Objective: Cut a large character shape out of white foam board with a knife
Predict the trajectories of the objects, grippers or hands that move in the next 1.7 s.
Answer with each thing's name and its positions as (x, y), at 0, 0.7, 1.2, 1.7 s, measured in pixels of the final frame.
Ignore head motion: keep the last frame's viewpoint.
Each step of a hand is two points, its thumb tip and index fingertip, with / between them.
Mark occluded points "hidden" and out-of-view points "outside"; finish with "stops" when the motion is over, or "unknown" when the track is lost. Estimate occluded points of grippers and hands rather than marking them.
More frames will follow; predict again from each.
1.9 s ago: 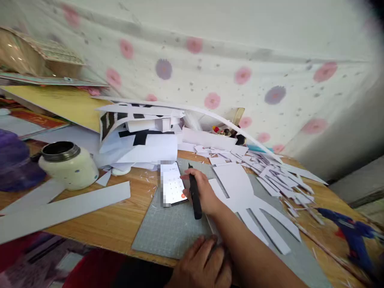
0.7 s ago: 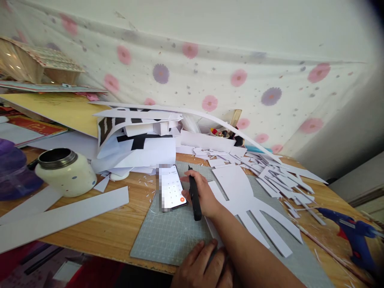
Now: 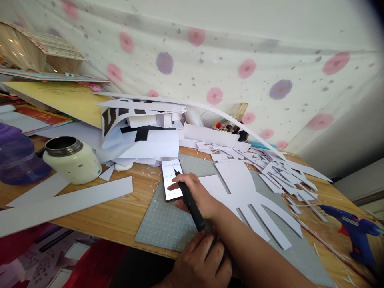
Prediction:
black utility knife: (189, 199) (191, 198) (193, 197) (201, 185)
right hand: (176, 203)/(172, 185) (180, 200)/(177, 182) (182, 198)/(180, 180) (190, 183)/(193, 166)

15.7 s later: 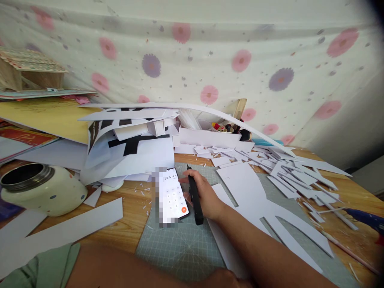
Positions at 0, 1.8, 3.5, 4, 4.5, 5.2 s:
black utility knife: (194, 196) (197, 198) (229, 178) (298, 225) outside outside
right hand: (188, 196)/(184, 176) (185, 200)/(185, 179) (208, 171)/(211, 163) (274, 214)/(251, 187) (301, 276)/(298, 251) (333, 285)/(320, 251)

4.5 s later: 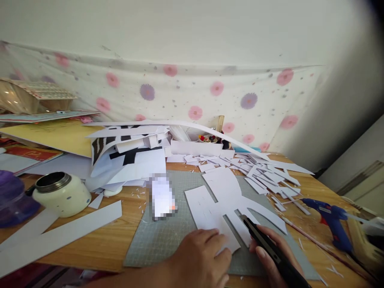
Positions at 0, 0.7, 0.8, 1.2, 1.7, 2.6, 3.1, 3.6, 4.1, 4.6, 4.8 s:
black utility knife: (275, 254) (301, 271) (302, 273) (296, 272) (239, 207) (225, 209) (223, 214) (234, 230) (253, 259) (261, 267) (270, 243)
left hand: (227, 279)/(227, 257) (209, 271)/(216, 251) (209, 271)/(216, 252) (213, 274)/(221, 245) (211, 275)/(219, 248) (209, 267)/(215, 248) (210, 264)/(216, 248) stops
right hand: (256, 246)/(256, 230) (270, 244)/(267, 226) (270, 246)/(266, 227) (265, 248)/(260, 228) (217, 201)/(216, 194) (207, 205)/(206, 200) (207, 210)/(204, 204) (216, 224)/(211, 218) (228, 249)/(223, 236) (235, 259)/(228, 245) (235, 229)/(232, 220)

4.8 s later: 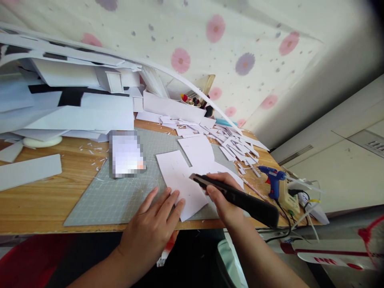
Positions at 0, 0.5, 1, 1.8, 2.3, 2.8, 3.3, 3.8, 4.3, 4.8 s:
black utility knife: (234, 196) (203, 187) (202, 188) (209, 212) (218, 228) (243, 196) (229, 177) (219, 178) (218, 177) (217, 175)
right hand: (205, 186)/(204, 179) (184, 180)/(184, 173) (184, 182)/(181, 176) (190, 200)/(187, 190) (198, 214)/(194, 204) (221, 191)/(218, 176) (206, 175)/(209, 179) (198, 179)/(200, 184) stops

